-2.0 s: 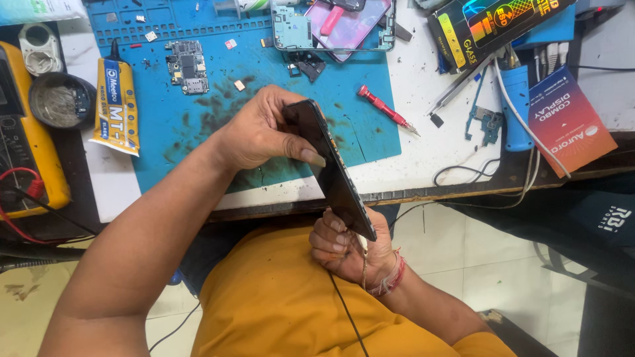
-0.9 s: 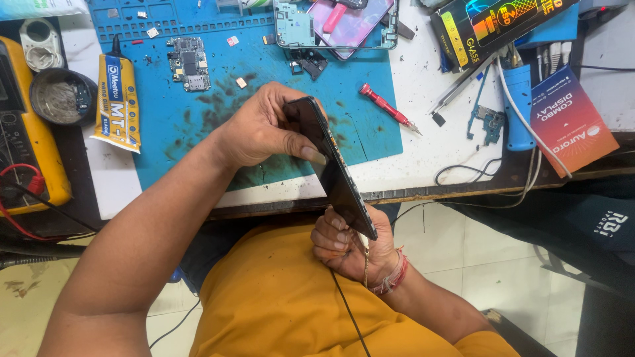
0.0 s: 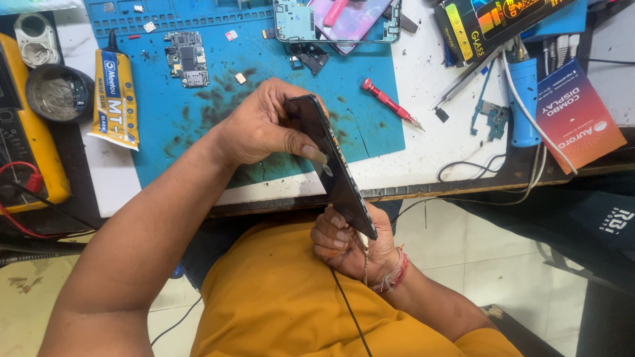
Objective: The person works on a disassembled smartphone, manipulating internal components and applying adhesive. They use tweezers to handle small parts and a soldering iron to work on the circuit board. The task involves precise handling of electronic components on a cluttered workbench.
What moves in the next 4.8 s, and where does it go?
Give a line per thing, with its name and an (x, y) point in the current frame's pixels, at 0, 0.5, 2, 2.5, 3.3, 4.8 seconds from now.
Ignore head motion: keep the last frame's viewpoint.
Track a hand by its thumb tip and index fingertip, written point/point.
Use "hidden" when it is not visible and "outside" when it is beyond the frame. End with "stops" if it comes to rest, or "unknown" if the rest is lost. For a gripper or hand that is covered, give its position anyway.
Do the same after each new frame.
opened black smartphone: (333, 166) (333, 167) (294, 169) (269, 149) (272, 153) (253, 151)
white charging cable: (366, 246) (365, 246) (373, 189) hidden hidden hidden
black flex ribbon cable: hidden hidden (310, 158) (279, 137) (285, 140) (268, 138)
left hand: (317, 157)/(323, 139) (317, 158)/(325, 138) (267, 159)/(255, 98) (284, 183)/(251, 113) (291, 183)/(255, 143) (271, 183)/(224, 126)
right hand: (352, 200)/(347, 224) (353, 201)/(347, 224) (356, 153)/(352, 168) (324, 154)/(326, 130) (357, 149)/(356, 143) (297, 137)/(301, 124)

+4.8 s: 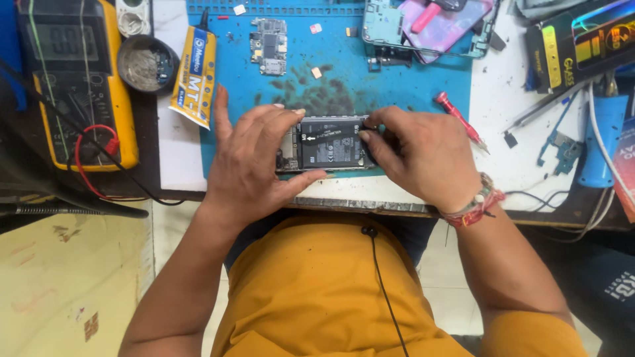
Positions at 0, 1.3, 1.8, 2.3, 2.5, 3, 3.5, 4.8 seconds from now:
opened black smartphone: (317, 144) (293, 154) (317, 143) (293, 103) (296, 117) (325, 142) (316, 138) (320, 135)
black flex ribbon cable: (335, 133) hidden (329, 134) (296, 90) (299, 107) (335, 131) (330, 128) (337, 124)
left hand: (327, 178)/(297, 114) (327, 174)/(283, 90) (331, 185)/(292, 94) (286, 148)/(216, 92) (290, 160)/(223, 106) (326, 179)/(299, 122) (333, 171)/(306, 111) (316, 148)/(320, 122)
right hand: (364, 137)/(371, 124) (302, 142)/(300, 130) (348, 144)/(356, 139) (315, 242)/(320, 166) (338, 182)/(366, 103) (395, 150)/(405, 138) (370, 135)/(372, 120) (420, 146)/(402, 137)

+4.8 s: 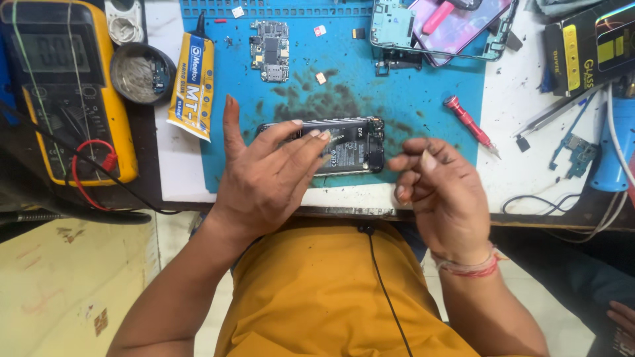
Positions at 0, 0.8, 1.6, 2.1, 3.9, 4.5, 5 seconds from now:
opened black smartphone: (327, 147) (331, 139) (321, 141) (328, 141) (334, 134) stops
black flex ribbon cable: (345, 135) (361, 146) (438, 123) (492, 133) (501, 146) (496, 155) (490, 157)
left hand: (323, 159)/(327, 133) (351, 176)/(360, 151) (355, 170)/(353, 152) (359, 171)/(358, 153) stops
right hand: (432, 156)/(413, 146) (370, 136)/(378, 136) (410, 121)/(405, 129) (511, 131)/(483, 142) (514, 147)/(488, 153) (507, 156)/(483, 160) (503, 159)/(477, 170)

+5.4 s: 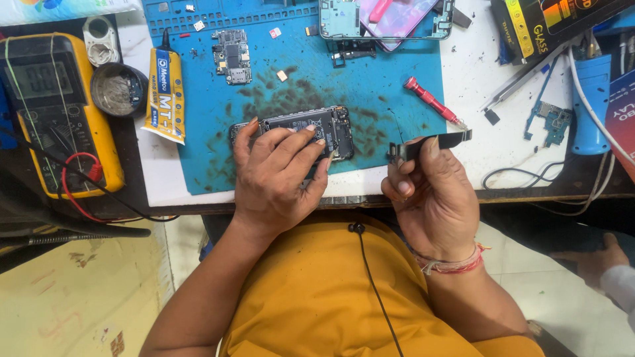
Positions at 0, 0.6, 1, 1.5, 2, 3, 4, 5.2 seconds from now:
opened black smartphone: (294, 132) (293, 145) stops
black flex ribbon cable: (431, 144) (405, 170) (402, 174) (403, 174) (420, 169) (404, 175) (406, 177) (437, 167)
left hand: (325, 162)/(320, 145) (355, 202)/(357, 184) (355, 200)/(356, 197) (356, 202)/(355, 196) (357, 208)/(359, 201) (363, 203)/(359, 199) (360, 201)/(356, 196) (225, 146)/(253, 162)
right hand: (441, 144)/(418, 151) (413, 171)/(387, 180) (406, 174)/(385, 195) (411, 177)/(395, 195) (427, 168)/(409, 175) (412, 175)/(397, 193) (415, 178)/(402, 199) (445, 168)/(428, 181)

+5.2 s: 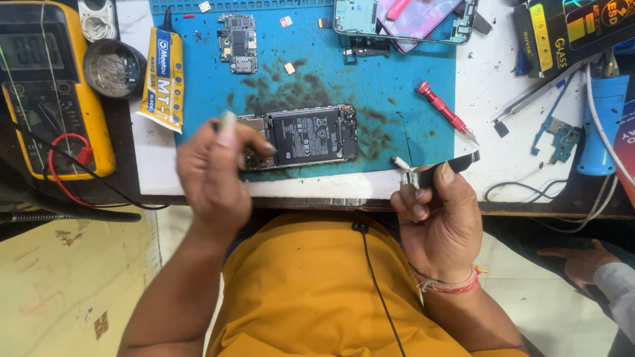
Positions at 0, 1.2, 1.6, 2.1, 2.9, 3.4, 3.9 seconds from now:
opened black smartphone: (296, 138) (296, 138) (292, 140) (267, 147) (272, 142) (265, 145) (276, 139)
black flex ribbon cable: (442, 170) (484, 148) (511, 131) stops
left hand: (224, 134)/(253, 152) (204, 158)/(169, 116) (248, 157)/(242, 139) (242, 164)/(237, 134) (235, 160)/(236, 132) (234, 159)/(235, 133) (229, 164)/(230, 132)
right hand: (452, 172)/(434, 184) (482, 149)/(475, 145) (322, 179)/(331, 173) (252, 140)/(254, 128) (254, 139)/(248, 123) (257, 145)/(240, 127) (261, 164)/(238, 114)

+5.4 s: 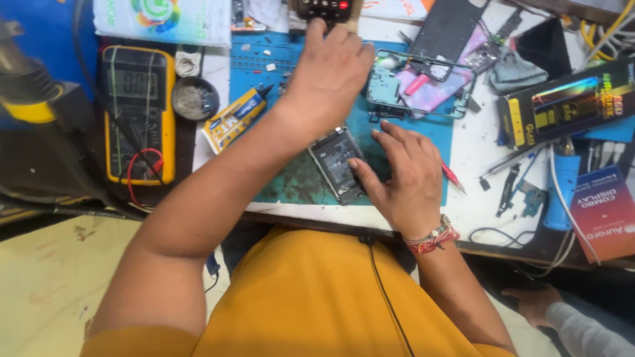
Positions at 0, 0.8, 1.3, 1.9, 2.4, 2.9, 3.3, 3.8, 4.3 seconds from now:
opened black smartphone: (335, 161) (339, 143) stops
small white tube: hidden (327, 156) (337, 167) (336, 174) stops
metal tweezers: (516, 156) (526, 155) (471, 192) (438, 188) (437, 189) (430, 184) (411, 176) (422, 185) (420, 183)
black screen protector box: (568, 104) (577, 104) (542, 80) stops
left hand: (354, 69)/(363, 49) (305, 151)/(326, 154) (318, 146)/(333, 173) (318, 147)/(327, 180) (317, 146)/(326, 179) (317, 147)/(324, 181) stops
right hand: (355, 164)/(376, 136) (506, 163)/(510, 178) (451, 197)/(450, 186) (394, 186)/(398, 174) (394, 187)/(398, 176) (395, 186)/(398, 175) (400, 181)/(397, 169) (396, 191)/(399, 177) (398, 191)/(399, 174)

